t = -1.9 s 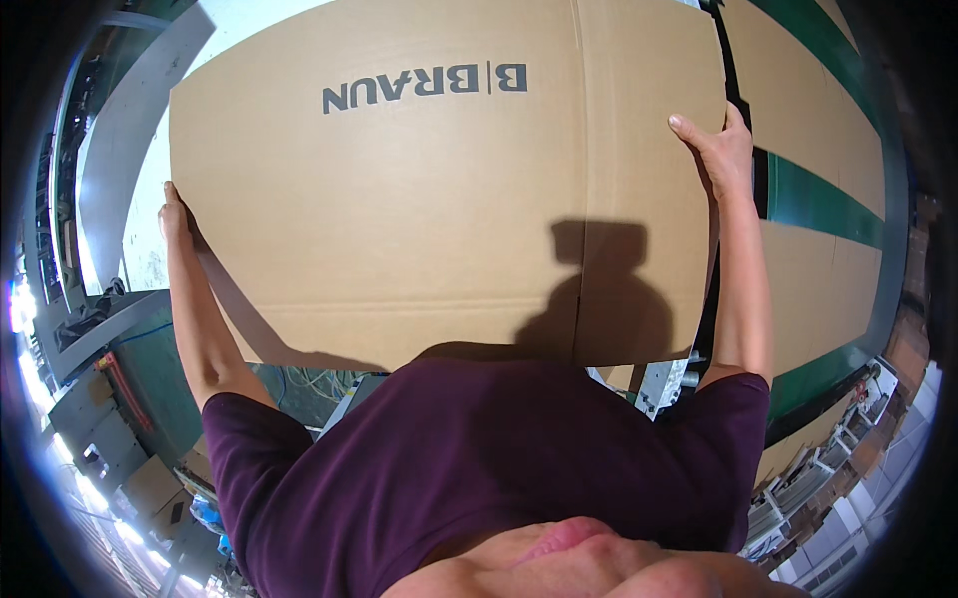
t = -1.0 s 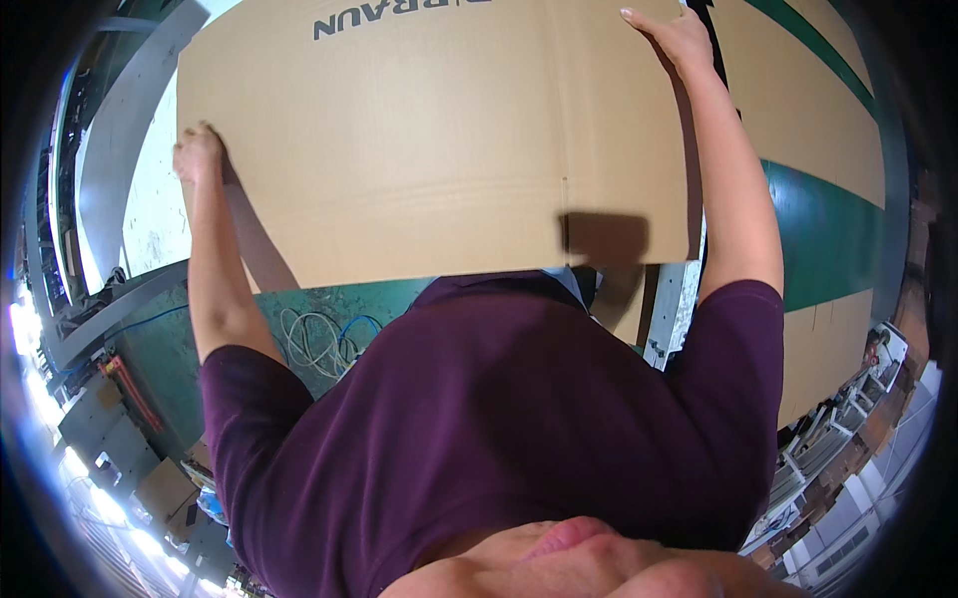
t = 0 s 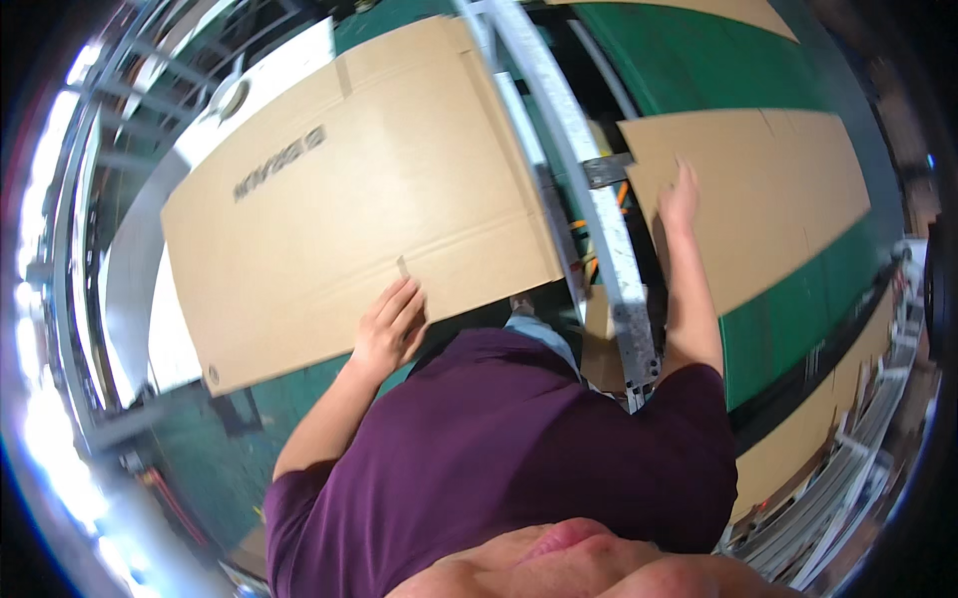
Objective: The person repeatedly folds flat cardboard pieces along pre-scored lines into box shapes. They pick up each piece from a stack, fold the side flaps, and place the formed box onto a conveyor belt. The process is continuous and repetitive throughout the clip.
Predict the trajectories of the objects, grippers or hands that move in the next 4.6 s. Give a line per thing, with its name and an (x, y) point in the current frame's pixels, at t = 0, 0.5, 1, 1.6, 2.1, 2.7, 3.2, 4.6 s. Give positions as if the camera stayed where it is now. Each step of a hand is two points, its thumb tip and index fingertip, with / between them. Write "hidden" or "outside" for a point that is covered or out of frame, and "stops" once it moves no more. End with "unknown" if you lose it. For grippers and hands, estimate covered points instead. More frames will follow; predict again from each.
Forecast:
B|BRAUN printed cardboard blank: (751, 194) (728, 123) (756, 95) (630, 59) outside (329, 270) (334, 242) (338, 226)
left hand: (422, 322)/(425, 294) (413, 322)/(416, 293) (416, 326)/(419, 296) (421, 323)/(422, 294) (435, 313)/(432, 288) (454, 314)/(451, 285) (420, 402)/(424, 387) (456, 304)/(451, 273)
right hand: (667, 183)/(679, 162) (681, 202)/(680, 179) (897, 170)/(889, 180) (698, 116)/(693, 116) (744, 6)/(747, 9) (401, 336)/(390, 314) (398, 346)/(389, 351) (482, 171)/(514, 132)

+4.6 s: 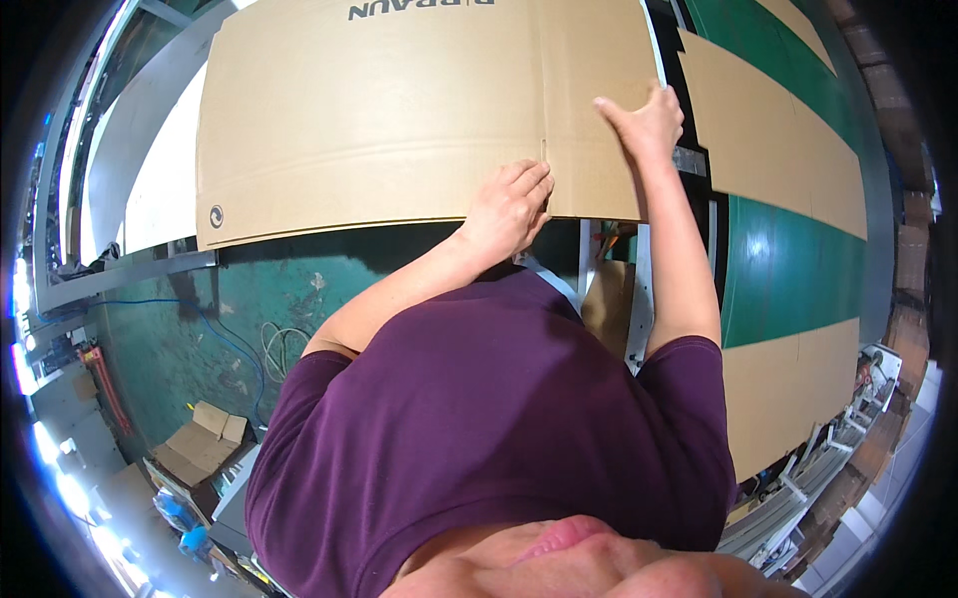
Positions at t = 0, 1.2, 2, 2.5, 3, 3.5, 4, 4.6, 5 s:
B|BRAUN printed cardboard blank: (427, 97) (445, 74) (445, 74) (445, 74) (445, 74) hidden hidden hidden hidden
B|BRAUN printed cardboard blank: (778, 138) (798, 314) (719, 250) (854, 212) (562, 94) (481, 94) (493, 87) (451, 83) (437, 88)
left hand: (540, 211)/(551, 178) (502, 196)/(514, 168) (507, 202)/(521, 169) (523, 207)/(537, 177) (539, 234)/(532, 196) (512, 270)/(527, 231) (566, 224)/(580, 200) (556, 234)/(560, 201) (271, 108)/(242, 108)
right hand: (599, 104)/(636, 85) (703, 371)/(713, 361) (706, 307)/(706, 303) (862, 292)/(864, 284) (525, 183)/(530, 153) (405, 198)/(389, 224) (749, 156)/(764, 147) (578, 119)/(572, 101) (623, 64)/(656, 58)

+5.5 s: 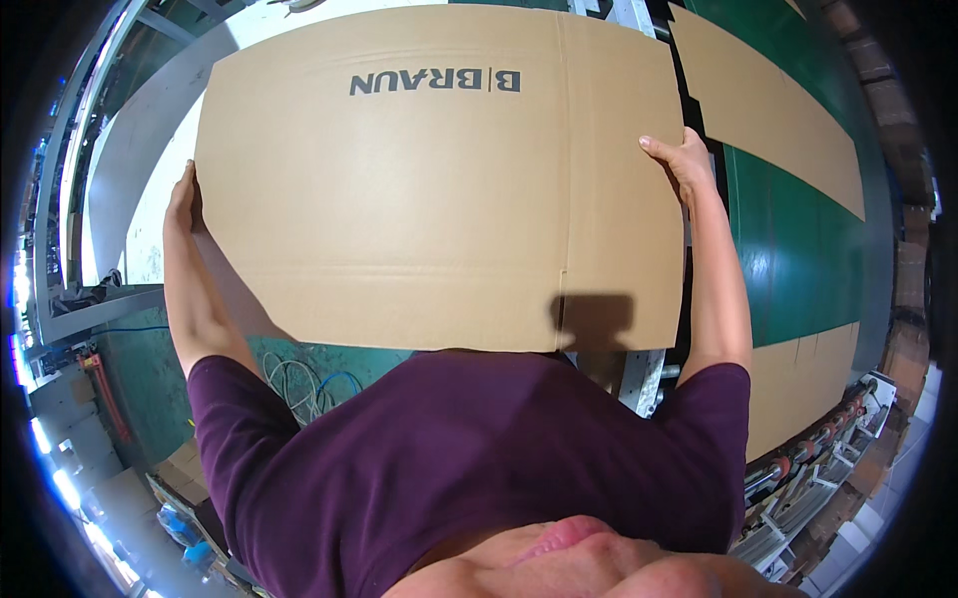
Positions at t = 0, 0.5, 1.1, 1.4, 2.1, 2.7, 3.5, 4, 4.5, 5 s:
B|BRAUN printed cardboard blank: (442, 179) (441, 197) (439, 177) (433, 187) (447, 155) (447, 155) (447, 155) (447, 155) hidden hidden
B|BRAUN printed cardboard blank: hidden hidden hidden (784, 249) (784, 249) (791, 325) (730, 210) (802, 124) (518, 230) (482, 204)
left hand: (188, 162)/(204, 172) (186, 172)/(188, 201) (383, 187)/(389, 162) (553, 339)/(563, 310) (533, 326)/(547, 317) (521, 319)/(548, 303) (523, 329)/(545, 308) (535, 330)/(551, 310) (541, 330)/(548, 305) (475, 422)/(492, 411)
right hand: (640, 140)/(653, 127) (634, 143)/(660, 129) (638, 125)/(672, 123) (633, 147)/(680, 135) (678, 231)/(706, 212) (714, 370)/(723, 363) (699, 287)/(689, 286) (798, 195)/(799, 183) (524, 330)/(512, 304) (441, 328)/(422, 363)

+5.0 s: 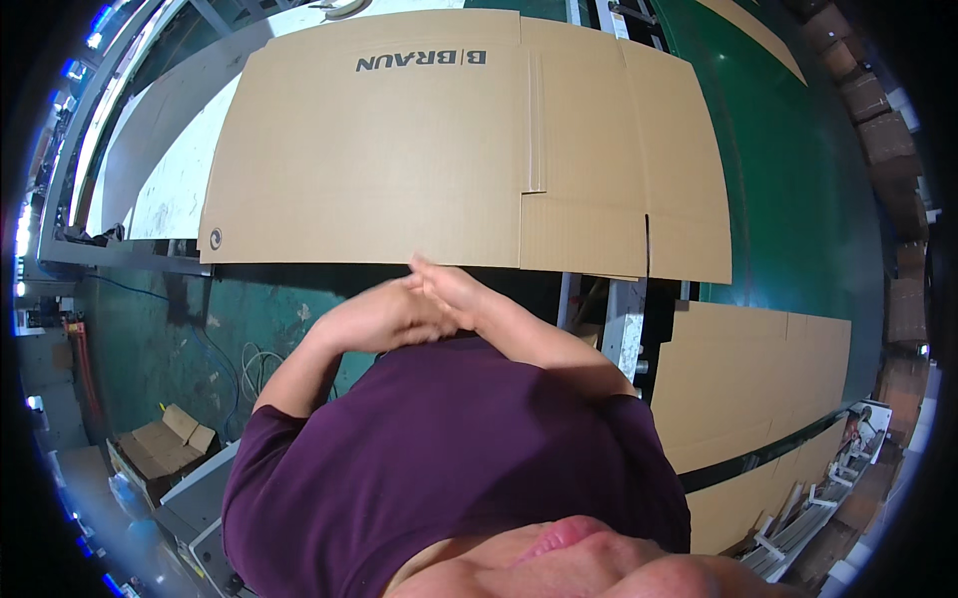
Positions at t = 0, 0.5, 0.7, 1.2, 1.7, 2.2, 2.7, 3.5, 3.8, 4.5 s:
B|BRAUN printed cardboard blank: (457, 147) (453, 145) (446, 146) (413, 150) (448, 143) stops
B|BRAUN printed cardboard blank: (756, 33) (756, 33) (756, 33) (756, 33) (756, 33) (783, 391) (806, 384) (736, 206) (753, 154) (561, 143)
left hand: (431, 340)/(449, 332) (508, 270)/(510, 262) (496, 269)/(496, 265) (500, 277)/(500, 250) (484, 264)/(498, 232) (465, 255)/(481, 223) (472, 253)/(486, 223) (476, 266)/(489, 233) (486, 269)/(495, 234) (513, 238)/(513, 207)
right hand: (411, 257)/(389, 294) (707, 196)/(721, 184) (708, 146)/(704, 129) (520, 177)/(524, 155) (693, 374)/(703, 371) (627, 471)/(656, 466) (816, 526)/(820, 527) (761, 281)/(753, 276) (809, 203)/(809, 198) (568, 252)/(568, 215)

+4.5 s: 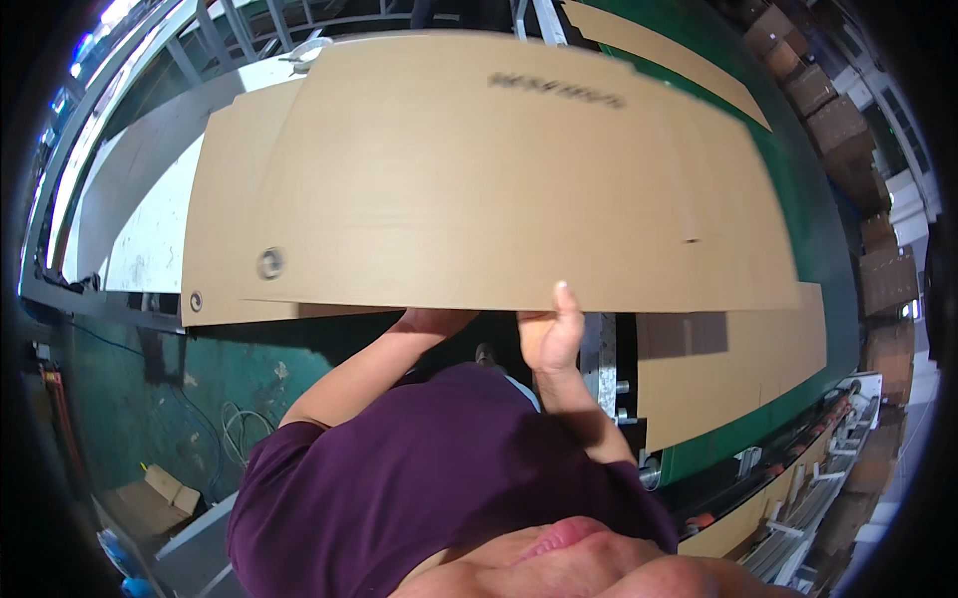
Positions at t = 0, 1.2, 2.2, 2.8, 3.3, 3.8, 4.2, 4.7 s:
B|BRAUN printed cardboard blank: (531, 187) (441, 195) (397, 213) (399, 256) (394, 274) (404, 228) (402, 214) (420, 198)
left hand: (494, 277)/(493, 249) (512, 313)/(514, 298) (361, 226)/(340, 200) (178, 189)/(181, 207) (179, 187)/(167, 215) (379, 190)/(382, 171) (500, 306)/(503, 296) (494, 307)/(501, 293)
right hand: (548, 283)/(545, 251) (690, 226)/(702, 213) (546, 176)/(580, 150) (564, 152)/(575, 146) (554, 146)/(578, 136) (559, 143)/(572, 137) (556, 147)/(578, 149) (624, 187)/(645, 171)

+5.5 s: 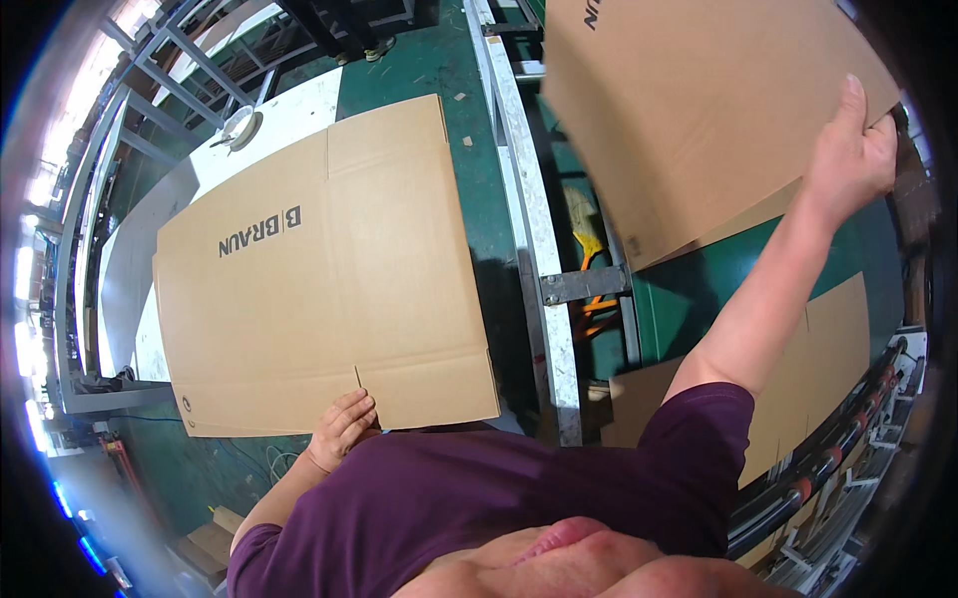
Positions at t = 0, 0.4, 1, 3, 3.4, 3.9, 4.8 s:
B|BRAUN printed cardboard blank: (704, 105) (577, 114) outside (275, 346) (277, 345) (271, 327) (328, 284)
left hand: (372, 428)/(373, 413) (373, 431)/(377, 413) (384, 416)/(382, 404) (395, 414)/(388, 409) (389, 422)/(382, 398) (386, 420)/(381, 403) (401, 420)/(406, 391)
right hand: (843, 75)/(839, 81) (579, 185)/(579, 208) (627, 60)/(622, 61) (420, 402)/(405, 398) (422, 334)/(426, 296) (415, 212)/(433, 183) (536, 238)/(564, 215)

